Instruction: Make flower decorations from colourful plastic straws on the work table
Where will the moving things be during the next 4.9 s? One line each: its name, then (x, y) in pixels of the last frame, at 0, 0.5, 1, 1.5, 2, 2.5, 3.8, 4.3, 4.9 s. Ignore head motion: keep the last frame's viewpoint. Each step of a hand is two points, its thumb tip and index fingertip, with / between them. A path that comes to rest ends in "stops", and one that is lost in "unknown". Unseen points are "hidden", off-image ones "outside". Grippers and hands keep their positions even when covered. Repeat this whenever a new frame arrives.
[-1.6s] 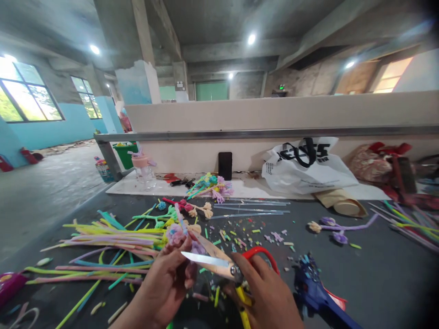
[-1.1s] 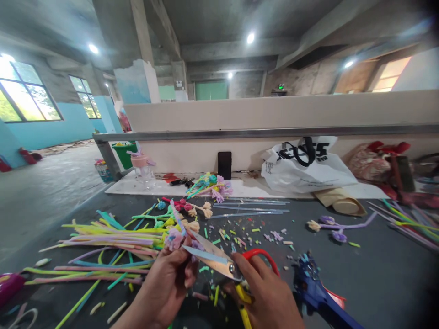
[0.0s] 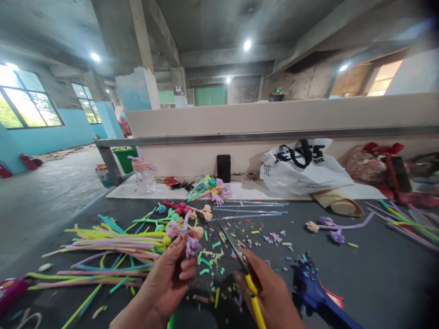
scissors with red and yellow handles: (247, 274) (245, 274) (229, 274) (228, 274) (258, 267) (258, 265) (247, 254) (238, 257) (241, 252)
purple and pink straw flower: (185, 235) (191, 235) (188, 230) (191, 235) (191, 243) (203, 258) (222, 189) stops
left hand: (189, 237)/(189, 238) (196, 238)/(190, 248) (193, 239)/(189, 248) (197, 247)/(192, 253) (198, 245)/(200, 247) (213, 258)/(212, 265) (217, 190)/(216, 186) (178, 240)/(176, 242) (182, 202)/(183, 198)
right hand: (240, 274)/(237, 254) (240, 272)/(237, 254) (239, 286)/(227, 260) (239, 286)/(227, 263) (245, 263)/(244, 248) (245, 265)/(240, 252) (239, 244)/(234, 240) (232, 238)/(231, 235) (231, 238)/(231, 235)

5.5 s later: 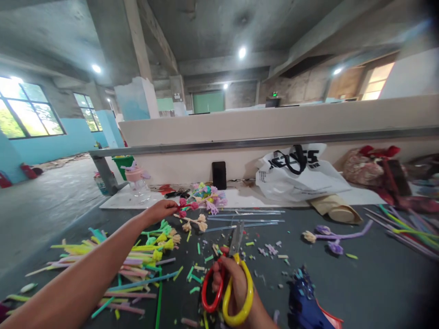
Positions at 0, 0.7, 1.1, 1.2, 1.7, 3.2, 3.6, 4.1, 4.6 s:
scissors with red and yellow handles: (232, 267) (229, 266) (231, 267) (231, 267) (235, 268) (227, 274) (234, 272) (231, 275) (228, 278)
red and pink straw flower: (186, 207) (199, 209) (191, 218) stops
cream straw flower: (196, 222) (196, 222) (195, 226) (194, 226) (196, 221) (203, 253) (207, 268) (203, 267) (191, 268)
left hand: (178, 210)/(178, 211) (193, 218)/(194, 214) (191, 226)/(194, 220) (192, 225)/(195, 220) (196, 226)/(197, 229) (188, 266)/(194, 270) (187, 272)/(201, 268) (187, 267)/(201, 257) (194, 277)/(200, 261)
right hand: (223, 254)/(223, 250) (222, 254)/(224, 250) (222, 256)/(224, 250) (222, 257)/(224, 250) (226, 256)/(227, 247) (218, 258)/(216, 272) (226, 253)/(221, 248) (221, 264)/(216, 266) (218, 269)/(213, 257)

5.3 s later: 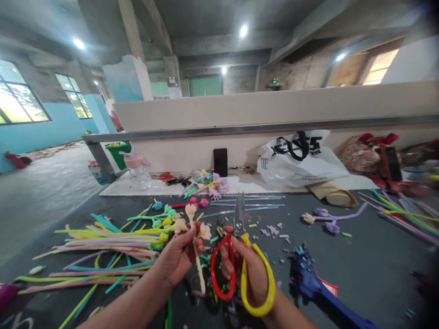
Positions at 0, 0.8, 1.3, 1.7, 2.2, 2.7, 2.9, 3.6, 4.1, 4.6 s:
scissors with red and yellow handles: (240, 249) (241, 252) (240, 249) (245, 248) (244, 245) (238, 244) (241, 243) (240, 244) (238, 239) (242, 242)
red and pink straw flower: (193, 203) (193, 203) (193, 203) (193, 203) (193, 203) (194, 204) (195, 204) (220, 183) (207, 186) (207, 186)
cream straw flower: (192, 233) (202, 234) (211, 237) (215, 227) (211, 176) (211, 183) (211, 183) hidden hidden hidden
left hand: (195, 230)/(199, 225) (214, 241)/(213, 233) (216, 245)/(220, 234) (213, 244)/(212, 226) (209, 181)/(207, 177) (191, 201)/(190, 199) (190, 205)/(190, 201) (220, 198)/(222, 190) (163, 215)/(164, 218) (162, 207)/(161, 204)
right hand: (232, 235)/(225, 234) (230, 237)/(225, 252) (230, 237)/(226, 258) (236, 233)/(233, 237) (237, 234)/(234, 229) (232, 233)/(229, 228) (234, 233)/(231, 228) (234, 233)/(232, 229) (231, 231)/(226, 223) (233, 234)/(228, 224)

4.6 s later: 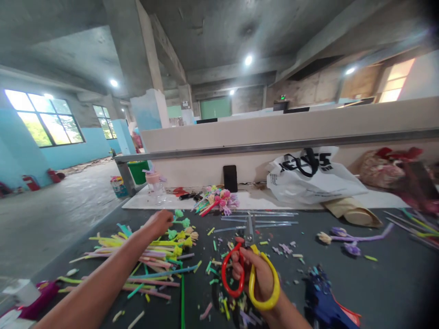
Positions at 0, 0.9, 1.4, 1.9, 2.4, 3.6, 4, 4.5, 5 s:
mint green straw flower: (176, 222) (215, 257) (226, 263) (215, 262) (214, 259) (218, 257) (222, 252) (238, 276) (229, 279)
left hand: (177, 220)/(176, 217) (216, 269)/(216, 276) (219, 267)/(226, 260) (223, 265)/(220, 266) (218, 263)/(214, 274) (220, 271)/(227, 249) (221, 269)/(226, 260) (241, 299)/(237, 269) (229, 270)/(233, 272)
right hand: (242, 247)/(237, 238) (246, 249)/(243, 236) (245, 250)/(247, 237) (242, 251)/(239, 243) (237, 257)/(242, 238) (241, 253)/(242, 241) (243, 246)/(238, 255) (239, 257)/(238, 242) (238, 257)/(235, 246)

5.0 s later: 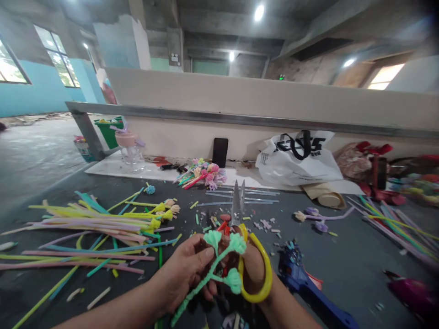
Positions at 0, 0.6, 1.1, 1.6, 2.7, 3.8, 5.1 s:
scissors with red and yellow handles: (239, 238) (241, 236) (252, 226) hidden (218, 241) (221, 249) (246, 235)
mint green straw flower: (217, 263) (212, 264) (203, 252) (201, 226) (186, 225) stops
left hand: (215, 249)/(218, 250) (219, 253)/(208, 252) (203, 239)/(211, 226) (204, 222)/(190, 215) (179, 228)/(182, 223) (192, 224)/(190, 223) (192, 221)/(189, 207)
right hand: (228, 236)/(224, 223) (226, 232)/(224, 227) (235, 224)/(240, 210) unknown

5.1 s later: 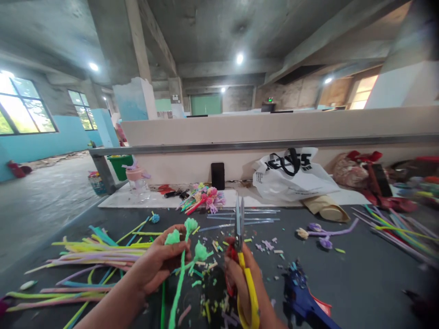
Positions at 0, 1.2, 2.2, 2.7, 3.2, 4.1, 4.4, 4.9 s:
scissors with red and yellow handles: (240, 256) (234, 260) (242, 258) (241, 258) (240, 258) (233, 262) (233, 261) (240, 258)
mint green straw flower: (185, 254) (198, 269) (191, 282) stops
blue straw flower with green stem: (154, 218) (154, 218) (155, 216) (171, 222) (173, 222) (177, 221) stops
cream straw flower with yellow-green stem: (173, 233) (173, 233) (173, 233) (173, 233) (178, 220) (201, 254) (202, 253) (205, 258)
left hand: (188, 246)/(186, 232) (194, 261)/(198, 244) (165, 211)/(165, 209) (163, 221)/(165, 213) (167, 222)/(166, 223) (200, 261)/(196, 271) (200, 261)/(195, 272) (194, 256)/(192, 272)
right hand: (224, 255)/(228, 243) (220, 256)/(225, 240) (230, 246)/(233, 244) (230, 244)/(230, 243) (228, 247)/(229, 241) (219, 261)/(224, 240) (220, 260)/(219, 250) (227, 247)/(223, 249)

